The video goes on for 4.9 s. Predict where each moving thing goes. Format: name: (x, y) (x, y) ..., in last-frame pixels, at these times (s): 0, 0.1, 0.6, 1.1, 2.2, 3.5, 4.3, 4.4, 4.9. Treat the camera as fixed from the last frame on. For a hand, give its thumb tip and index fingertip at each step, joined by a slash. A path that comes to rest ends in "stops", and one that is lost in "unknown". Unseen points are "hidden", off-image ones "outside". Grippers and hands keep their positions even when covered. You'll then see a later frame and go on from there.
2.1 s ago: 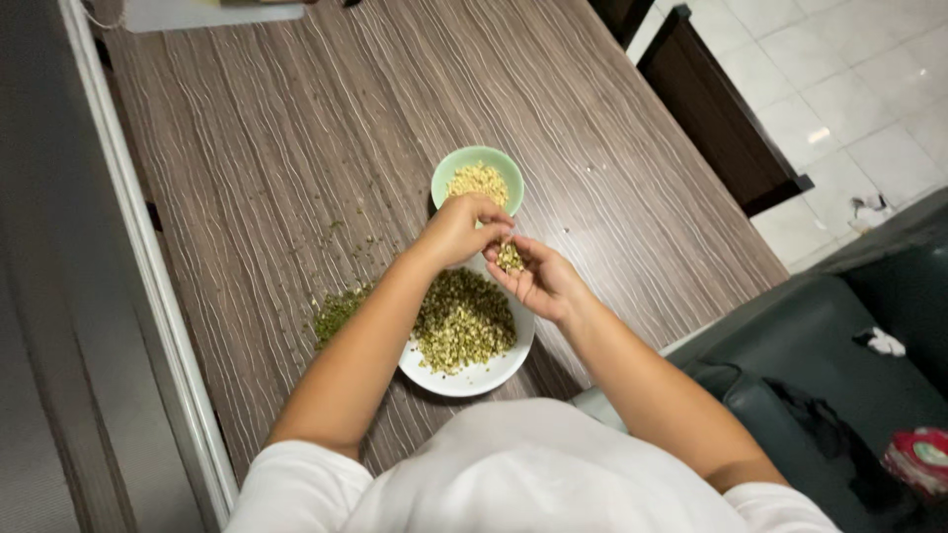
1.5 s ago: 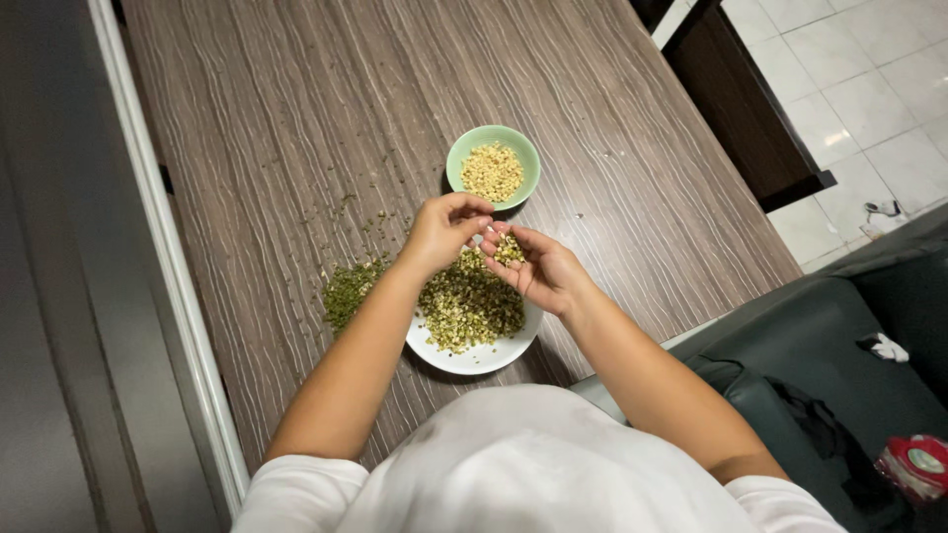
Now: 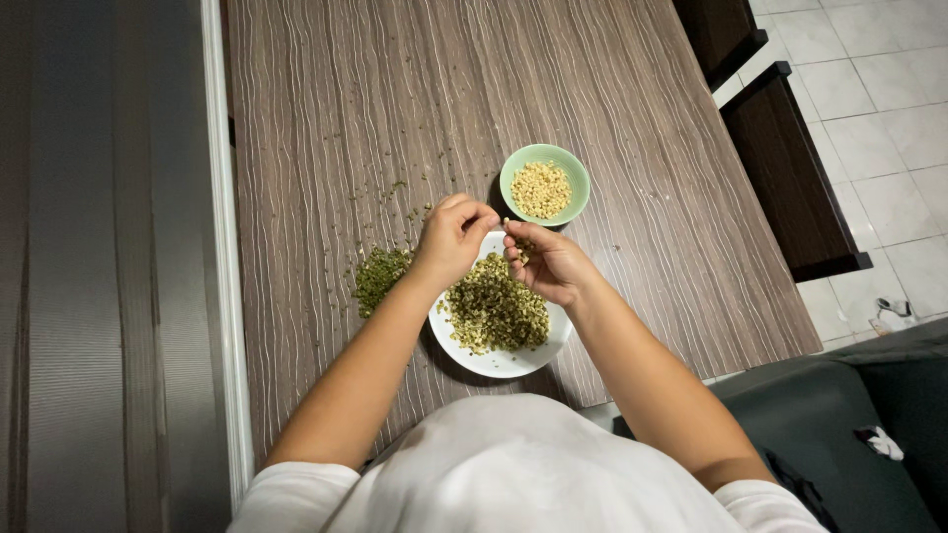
handful of sprouted mung beans: (524, 253) (528, 247) (541, 221) (511, 259) (541, 256) (547, 264) (511, 272) (512, 267) (527, 265)
left hand: (491, 220)/(488, 219) (482, 215)/(481, 214) (406, 272)/(401, 260) (492, 266)/(501, 251) (502, 194)/(519, 199) (448, 186)/(439, 165) (499, 266)/(506, 258) (495, 267)/(505, 257) (505, 225)/(509, 221)
right hand: (517, 225)/(511, 230) (524, 220)/(520, 225) (552, 201)/(533, 200) (528, 225)/(498, 231) (561, 234)/(534, 233) (564, 242)/(538, 240) (538, 233)/(502, 243) (542, 231)/(503, 240) (540, 238)/(516, 239)

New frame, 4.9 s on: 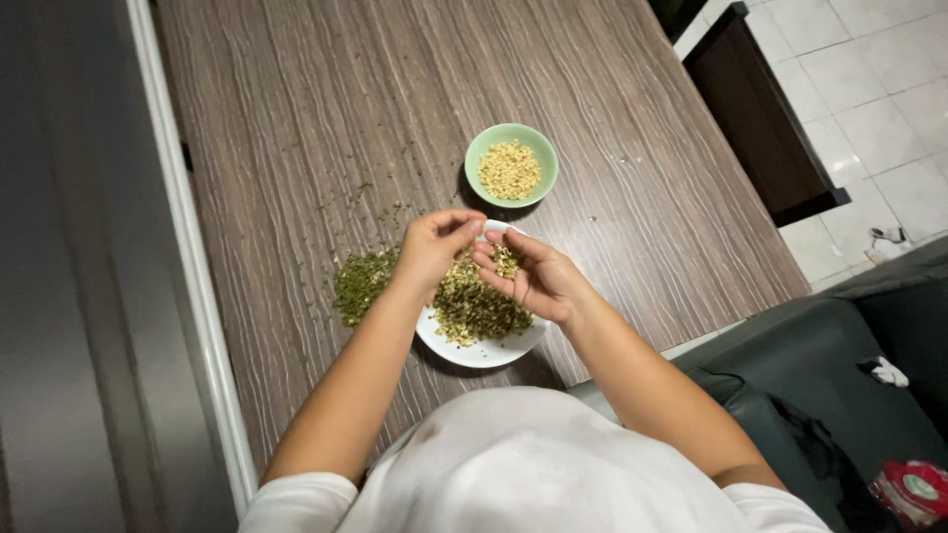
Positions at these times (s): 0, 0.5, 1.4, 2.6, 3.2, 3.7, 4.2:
handful of sprouted mung beans: (505, 262) (544, 236) (525, 256) (490, 280) (509, 256) (523, 236) (504, 240)
left hand: (477, 225)/(481, 220) (524, 182)/(534, 177) (503, 180)/(508, 156) (468, 275)/(478, 256) (477, 208)/(480, 211) (502, 234)/(506, 226) (487, 234)/(494, 220)
right hand: (514, 233)/(491, 237) (544, 207)/(531, 210) (522, 231)/(514, 233) (497, 251)/(470, 256) (520, 227)/(493, 229) (541, 206)/(508, 207) (519, 206)/(489, 212)

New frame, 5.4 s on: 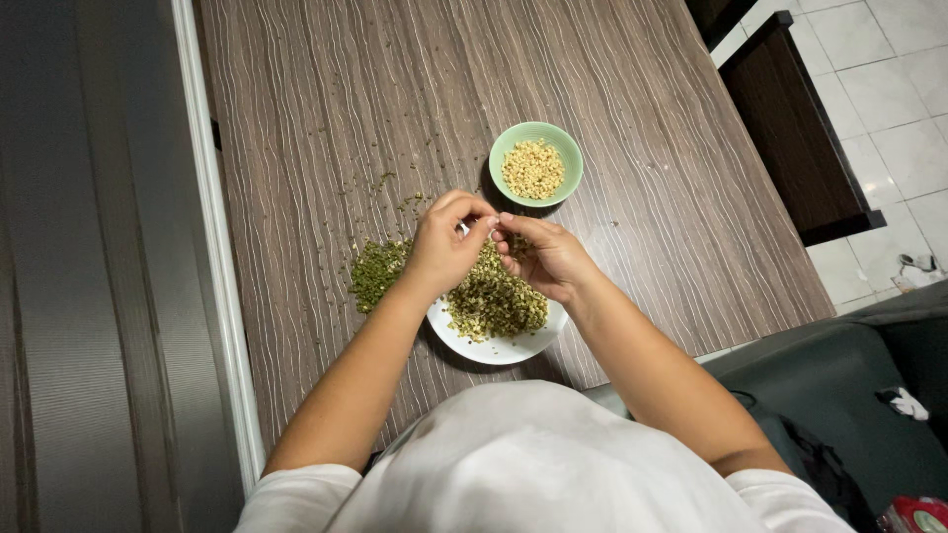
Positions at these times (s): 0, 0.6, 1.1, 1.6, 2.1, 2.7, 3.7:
handful of sprouted mung beans: (518, 246) (530, 206) (495, 253) (498, 262) (493, 263) (521, 258) (496, 265)
left hand: (493, 220)/(490, 214) (393, 254)/(381, 265) (477, 248)/(490, 233) (481, 261)/(485, 249) (471, 243)/(469, 235) (484, 198)/(483, 192) (443, 250)/(439, 240)
right hand: (509, 216)/(501, 225) (540, 181)/(517, 185) (503, 223)/(477, 228) (504, 223)/(479, 233) (494, 230)/(479, 240) (512, 231)/(502, 235) (502, 237)/(476, 245)

